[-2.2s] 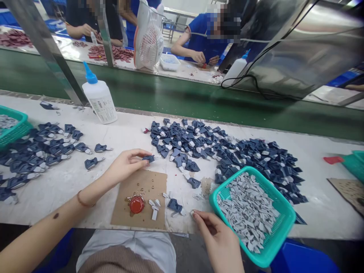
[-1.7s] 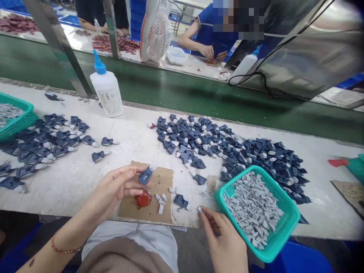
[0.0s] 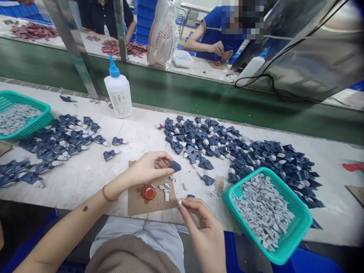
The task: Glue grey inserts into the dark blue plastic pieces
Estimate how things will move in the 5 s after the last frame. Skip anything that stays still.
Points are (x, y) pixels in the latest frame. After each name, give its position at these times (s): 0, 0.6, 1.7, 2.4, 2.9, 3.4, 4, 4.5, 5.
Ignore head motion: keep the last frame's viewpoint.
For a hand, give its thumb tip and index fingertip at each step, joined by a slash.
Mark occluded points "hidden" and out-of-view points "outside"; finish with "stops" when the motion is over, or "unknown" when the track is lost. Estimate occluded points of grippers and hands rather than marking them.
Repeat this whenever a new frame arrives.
dark blue plastic piece: (175, 166) (124, 187) (149, 208) (150, 216) (150, 212) (151, 205) (122, 163) (120, 162) (118, 162)
small grey insert: (180, 202) (147, 191) (151, 204) (156, 213) (153, 218) hidden hidden hidden hidden
left hand: (174, 171)/(174, 166) (124, 189)/(119, 181) (144, 199)/(152, 193) (152, 205)/(157, 203) (163, 218)/(165, 211) (160, 206)/(160, 208) (126, 164)/(128, 165) (151, 155)/(154, 153) (183, 152)/(183, 152)
right hand: (181, 206)/(180, 206) (151, 191)/(147, 195) (157, 206)/(150, 205) (162, 212)/(153, 219) (157, 217)/(151, 199) (243, 212)/(240, 207) (238, 191)/(234, 192) (235, 192)/(235, 196) (241, 197)/(237, 200)

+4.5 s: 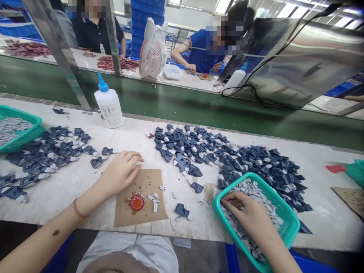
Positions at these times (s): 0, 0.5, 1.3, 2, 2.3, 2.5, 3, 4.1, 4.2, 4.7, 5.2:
dark blue plastic piece: hidden hidden (138, 175) (114, 193) (115, 195) (117, 195) (135, 203) (134, 208) (134, 207) (119, 175) (105, 168)
small grey insert: hidden hidden hidden (138, 201) (135, 200) (133, 198) (137, 200) (134, 209) (135, 208) (119, 177) hidden
left hand: (138, 164)/(142, 162) (171, 160)/(171, 159) (142, 171)/(139, 165) (111, 191)/(112, 189) (111, 194)/(112, 190) (114, 195)/(114, 191) (131, 202)/(132, 197) (133, 205)/(133, 197) (133, 205)/(134, 195) (124, 180)/(123, 169) (108, 170)/(112, 162)
right hand: (221, 198)/(221, 202) (228, 203)/(224, 206) (223, 199)/(225, 199) (143, 201)/(137, 203) (139, 200)/(132, 205) (135, 198)/(131, 200) (134, 201)/(137, 198) (131, 208)/(137, 205) (133, 207)/(138, 203) (204, 203)/(200, 200) (228, 202)/(227, 205)

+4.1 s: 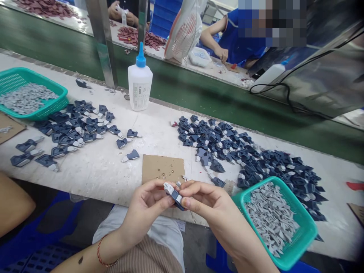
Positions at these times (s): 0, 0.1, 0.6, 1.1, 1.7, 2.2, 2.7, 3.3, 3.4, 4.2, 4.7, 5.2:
dark blue plastic piece: (176, 197) (175, 196) (150, 161) (133, 152) stops
dark blue plastic piece: hidden hidden hidden hidden hidden (196, 147) (216, 206) (189, 199) (184, 199) (157, 200) (142, 198) (154, 192)
small grey insert: (179, 199) (179, 197) (152, 164) hidden hidden hidden hidden hidden hidden hidden hidden hidden
small grey insert: hidden hidden hidden hidden hidden hidden (235, 207) (198, 202) (195, 204) (181, 198) (163, 187) (172, 186)
left hand: (176, 194)/(175, 186) (176, 194)/(175, 184) (158, 167)/(154, 156) (137, 154)/(139, 147) (181, 149)/(183, 143) (194, 150)/(197, 148) (227, 207)/(226, 203) (209, 207)/(198, 202) (204, 207)/(195, 204) (167, 204)/(167, 198) (142, 194)/(147, 192) (156, 195)/(156, 189)
right hand: (179, 198)/(181, 195) (179, 196)/(181, 193) (242, 203)/(234, 198) (251, 203)/(248, 206) (251, 203)/(249, 202) (260, 205)/(256, 206) (236, 215)/(242, 221) (205, 214)/(203, 209) (202, 215)/(199, 209) (186, 203)/(182, 202) (167, 189)/(164, 194) (171, 188)/(171, 189)

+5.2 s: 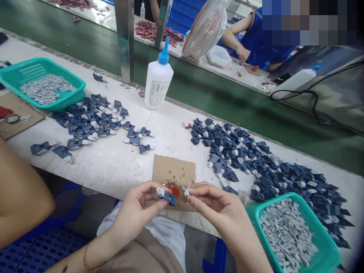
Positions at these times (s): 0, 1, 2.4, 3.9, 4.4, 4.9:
dark blue plastic piece: (168, 197) (190, 214) (131, 161) (132, 156) stops
dark blue plastic piece: (230, 190) (230, 190) (230, 190) (236, 194) (227, 192) (189, 204)
small grey insert: (187, 193) (193, 217) hidden hidden hidden hidden
small grey insert: hidden hidden hidden (232, 233) (235, 234) (233, 225)
left hand: (170, 200)/(169, 194) (191, 216)/(195, 205) (137, 165)/(135, 155) (237, 195)/(240, 194) (247, 203)/(238, 194) (203, 207)/(201, 198)
right hand: (186, 196)/(185, 196) (192, 220)/(197, 215) (275, 222)/(265, 219) (240, 236)/(231, 230) (239, 242)/(232, 228) (237, 229)/(231, 227)

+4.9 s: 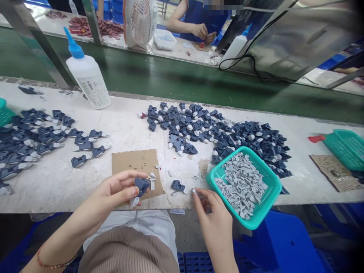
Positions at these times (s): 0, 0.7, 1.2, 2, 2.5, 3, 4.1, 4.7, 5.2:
dark blue plastic piece: (141, 187) (137, 199) (144, 203) (142, 201) (143, 201) (139, 202) (130, 202) (126, 205) (114, 199)
small grey insert: hidden hidden hidden hidden (222, 181) (183, 185) (174, 170) (173, 169) (131, 181)
left hand: (143, 186)/(148, 178) (140, 202)/(143, 193) (146, 208)/(149, 197) (143, 206)/(146, 196) (143, 206)/(146, 196) (138, 206)/(143, 190) (128, 206)/(132, 191) (119, 197)/(128, 190) (109, 198)/(116, 186)
right hand: (196, 193)/(194, 193) (197, 190)/(192, 182) (223, 183)/(220, 183) (226, 184)/(221, 182) (223, 181)/(221, 180) (186, 188)/(181, 185) (178, 169)/(177, 172) (176, 170)/(174, 170) (135, 180)/(130, 182)

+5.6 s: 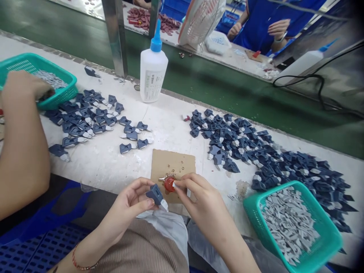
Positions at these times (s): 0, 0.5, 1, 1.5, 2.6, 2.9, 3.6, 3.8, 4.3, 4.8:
dark blue plastic piece: (156, 196) (165, 197) (181, 212) (182, 217) (194, 217) (172, 193) (138, 159) stops
small grey insert: (174, 184) (190, 188) (191, 208) (188, 213) (192, 219) hidden hidden hidden hidden hidden
left hand: (157, 195)/(156, 187) (162, 192)/(167, 190) (178, 202)/(181, 203) (179, 204)/(185, 207) (212, 224)/(198, 216) (178, 191)/(171, 194) (139, 160)/(139, 150) (143, 157)/(143, 148) (202, 138)/(204, 133) (199, 134)/(200, 128)
right hand: (179, 185)/(173, 188) (191, 190)/(189, 189) (195, 210)/(186, 207) (189, 216)/(186, 218) (214, 206)/(205, 203) (273, 214)/(263, 208) (270, 210)/(260, 210) (269, 211)/(257, 208) (271, 213)/(260, 211) (288, 212)/(277, 210)

